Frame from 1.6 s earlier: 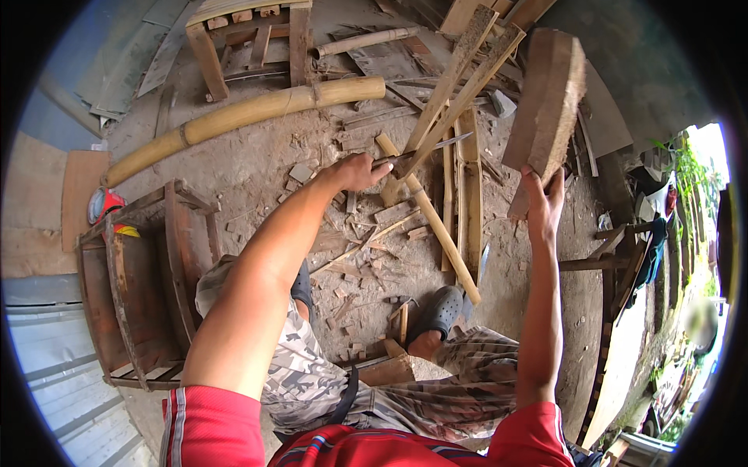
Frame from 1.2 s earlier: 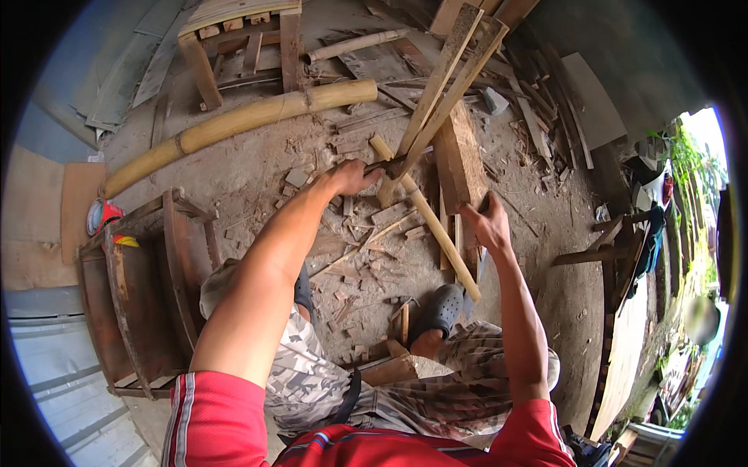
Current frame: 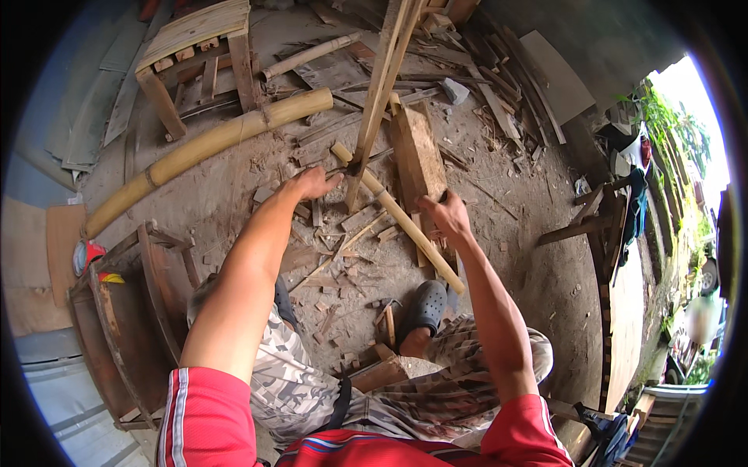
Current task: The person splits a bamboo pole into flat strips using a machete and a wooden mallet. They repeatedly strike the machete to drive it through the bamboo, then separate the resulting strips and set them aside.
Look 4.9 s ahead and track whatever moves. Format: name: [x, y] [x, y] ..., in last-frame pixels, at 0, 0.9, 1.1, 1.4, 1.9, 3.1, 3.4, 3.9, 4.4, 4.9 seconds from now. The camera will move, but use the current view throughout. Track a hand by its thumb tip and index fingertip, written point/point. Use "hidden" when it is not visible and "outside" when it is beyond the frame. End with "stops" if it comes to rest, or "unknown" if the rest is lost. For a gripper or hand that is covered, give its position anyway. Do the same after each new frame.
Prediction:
machete: [353, 168] [320, 191] [313, 196] [303, 203] [322, 207] [246, 182] [252, 174] [275, 171] [290, 159] [301, 153]
wooden block mallet: [420, 163] [383, 236] [379, 254] [375, 261] [378, 283] stops
pale split bamboo strip: [386, 93] [277, 232] [285, 237] [260, 245] [222, 202] [299, 132] [314, 125] [384, 192] [420, 174] [399, 160]
thin split bamboo strip: [374, 96] [370, 156] [370, 156] [370, 156] [370, 156] [299, 115] [326, 115] [382, 192] [421, 169] [412, 149]
yellow rounded bamboo strip: [397, 214] [397, 214] [397, 214] [397, 214] [397, 214] [397, 214] [397, 214] [387, 211] [415, 173] [402, 151]
left hand: [344, 176]/[319, 176] [306, 232]/[285, 229] [291, 244]/[264, 230] [276, 240]/[259, 223] [265, 212]/[261, 189] [239, 212]/[231, 229] [249, 199]/[240, 215] [271, 194]/[259, 211] [289, 177]/[276, 195] [290, 174]/[278, 192]
right hand: [422, 199]/[439, 195] [377, 261]/[395, 265] [373, 285]/[392, 282] [376, 300]/[397, 287] [342, 234]/[358, 197] [314, 208]/[328, 199] [345, 196]/[354, 191] [421, 267]/[434, 255] [439, 259]/[452, 255] [389, 224]/[404, 215]

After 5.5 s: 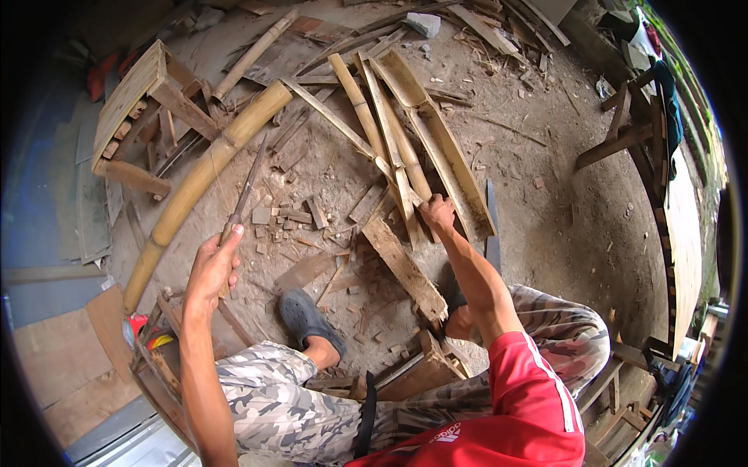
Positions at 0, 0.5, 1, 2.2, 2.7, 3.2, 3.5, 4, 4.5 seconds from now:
machete: [244, 196] [248, 195] [250, 202] [262, 200] [264, 202] [260, 205] [258, 204] [260, 212] [261, 215]
pale split bamboo strip: [388, 142] [388, 143] [397, 144] [391, 139] [395, 144] [382, 138] [360, 143] [361, 147] [377, 126]
thin split bamboo strip: [356, 142] [356, 142] [356, 142] [356, 142] [356, 142] [349, 147] [345, 147] [341, 150] [360, 132]
yellow rounded bamboo strip: [369, 131] [374, 144] [375, 145] [373, 137] [373, 137] [373, 138] [371, 133] [371, 134] [387, 123]
narrow yellow bamboo strip: [407, 149] [382, 141] [382, 140] [386, 142] [387, 136] [390, 135] [366, 133] [365, 137] [380, 124]
left hand: [240, 227]/[240, 246] [244, 225]/[243, 244] [246, 227]/[245, 246] [255, 229]/[252, 249] [256, 230]/[253, 250] [255, 232]/[254, 250] [255, 236]/[252, 253] [260, 238]/[257, 257] [262, 240]/[260, 256]
right hand: [424, 203]/[435, 198] [416, 208]/[426, 202] [416, 211]/[427, 206] [414, 221]/[424, 209] [412, 220]/[427, 207] [401, 220]/[420, 209] [397, 229]/[414, 213] [401, 234]/[418, 219] [410, 224]/[426, 209]

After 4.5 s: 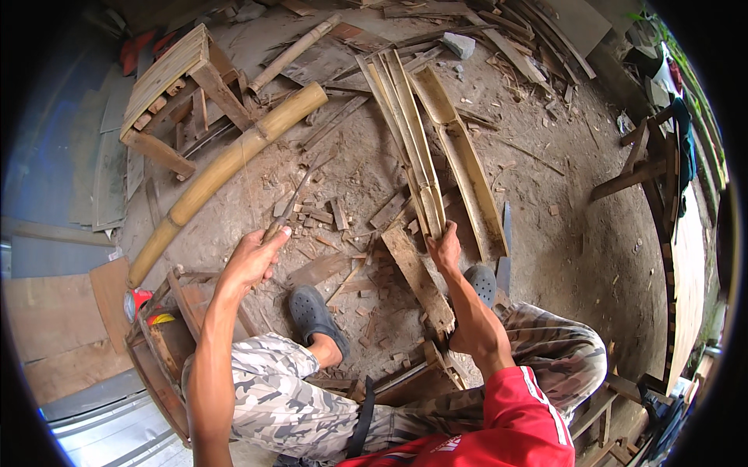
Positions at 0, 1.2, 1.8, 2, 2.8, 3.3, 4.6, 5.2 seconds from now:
machete: [290, 205] [303, 200] [298, 201] [299, 200] [320, 235] [348, 260] [342, 254] [367, 260]
pale split bamboo strip: [408, 138] [413, 142] [405, 123] [407, 131] stops
thin split bamboo strip: [395, 140] [385, 144] [379, 130] [380, 126] [371, 124] stops
yellow rounded bamboo strip: [418, 135] [395, 140] [391, 124] [395, 121] [397, 148] stops
narrow yellow bamboo strip: [413, 135] [422, 137] [414, 119] [417, 125] [413, 142] stops
wide bamboo half-section: [462, 156] [462, 156] [462, 156] [462, 156] [469, 168] [390, 171] [217, 246] [187, 231]
left hand: [289, 230]/[282, 245] [298, 229]/[289, 246] [295, 228]/[288, 244] [294, 228]/[287, 244] [327, 266]/[313, 275] [369, 284]/[359, 290] [181, 226]/[189, 238] [137, 244]/[140, 237]
right hand: [428, 237]/[445, 223] [407, 229]/[436, 204] [410, 210]/[431, 181] [411, 180]/[434, 161] [467, 213]/[496, 196] [414, 261]/[452, 230] [345, 282]/[360, 260] [357, 293]/[374, 289]

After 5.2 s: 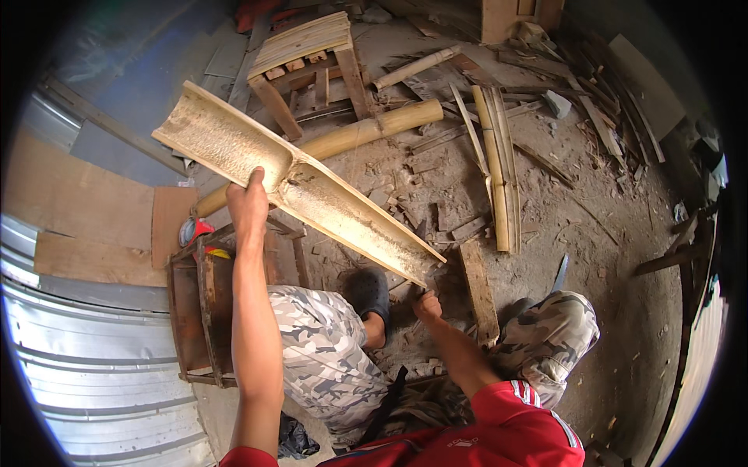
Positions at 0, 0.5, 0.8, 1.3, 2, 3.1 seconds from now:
machete: [421, 274] [418, 268] [421, 276] [515, 250] [554, 116] [601, 152]
wide bamboo half-section: [299, 187] [313, 139] [385, 112] [418, 137] [461, 144] [502, 236]
left hand: [246, 181]/[247, 179] [295, 136]/[307, 161] [376, 117]/[379, 141] [417, 124]/[407, 137] [443, 165]/[435, 159] [510, 280]/[507, 214]
right hand: [405, 301]/[420, 302] [420, 297]/[429, 297] [441, 302]/[448, 303] [549, 290]/[557, 280] [523, 194]/[544, 185] [559, 235]/[566, 214]

